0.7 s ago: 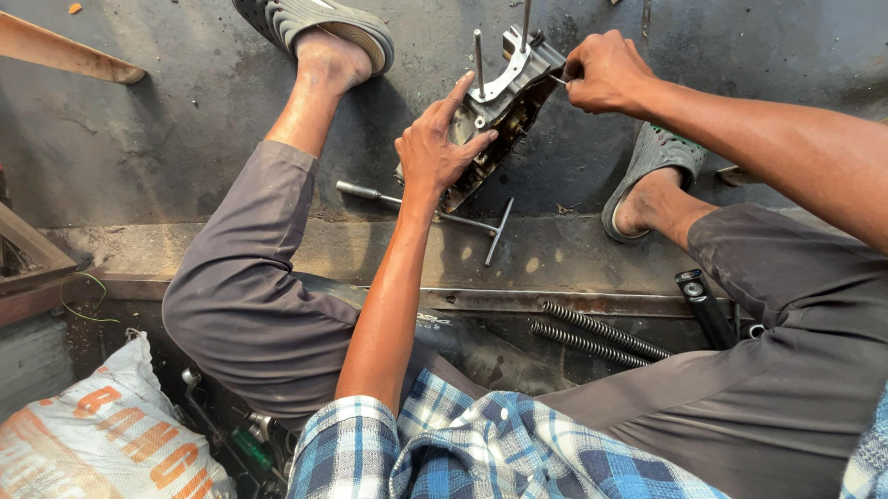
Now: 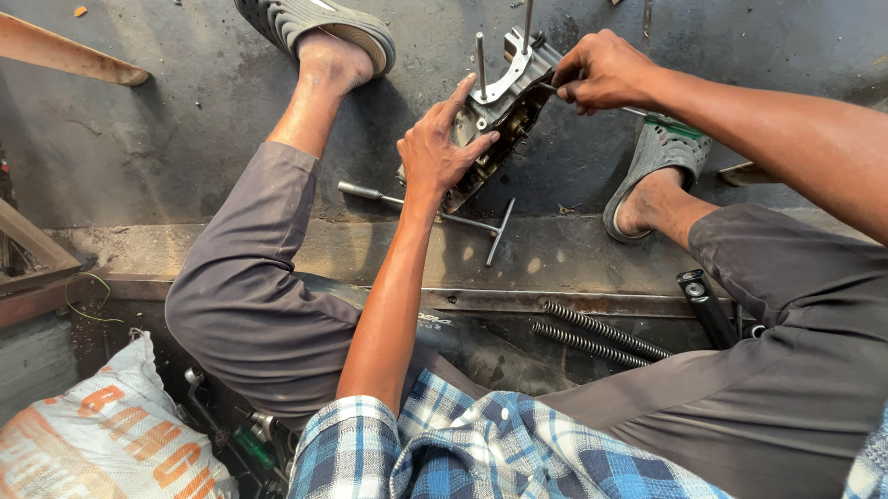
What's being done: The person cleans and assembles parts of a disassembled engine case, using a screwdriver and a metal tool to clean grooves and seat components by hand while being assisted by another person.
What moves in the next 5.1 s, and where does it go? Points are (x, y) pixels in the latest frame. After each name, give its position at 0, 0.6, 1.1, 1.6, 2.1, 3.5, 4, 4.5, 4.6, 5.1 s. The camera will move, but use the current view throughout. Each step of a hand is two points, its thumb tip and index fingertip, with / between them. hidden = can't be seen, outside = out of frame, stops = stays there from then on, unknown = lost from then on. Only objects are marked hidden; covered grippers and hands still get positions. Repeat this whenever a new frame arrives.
green-handled screwdriver: (633, 111) (603, 143) (630, 123) (619, 131) (614, 131) (617, 119) (633, 109) (587, 146) (577, 153) (589, 148)
left hand: (500, 139)/(471, 75) (499, 138)/(470, 73) (499, 137)/(470, 72) (499, 136)/(471, 70) (498, 137)/(470, 71) (499, 136)/(470, 70) (498, 137)/(469, 72) (493, 133)/(459, 69) (491, 134)/(456, 68) (472, 153)/(444, 77)
right hand: (568, 88)/(557, 83) (552, 91)/(548, 96) (569, 85)/(564, 85) (558, 106)/(554, 99) (548, 97)/(543, 87) (588, 86)/(597, 97) (607, 78)/(609, 93) (570, 105)/(566, 106) (557, 107)/(551, 104) (533, 136)/(530, 140)

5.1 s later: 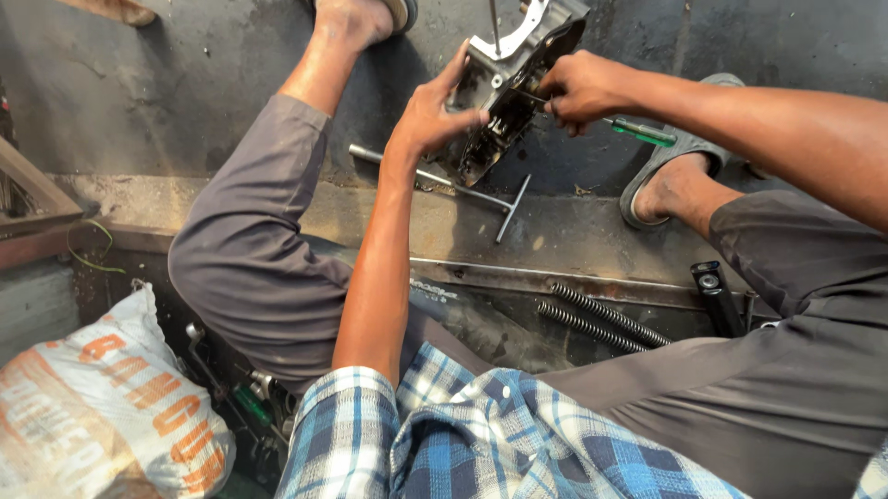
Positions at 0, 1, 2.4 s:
left hand: (484, 118)/(463, 34) (454, 99)/(452, 33) (486, 99)/(455, 37)
right hand: (548, 104)/(545, 109) (551, 80)/(545, 91) (549, 90)/(559, 88)

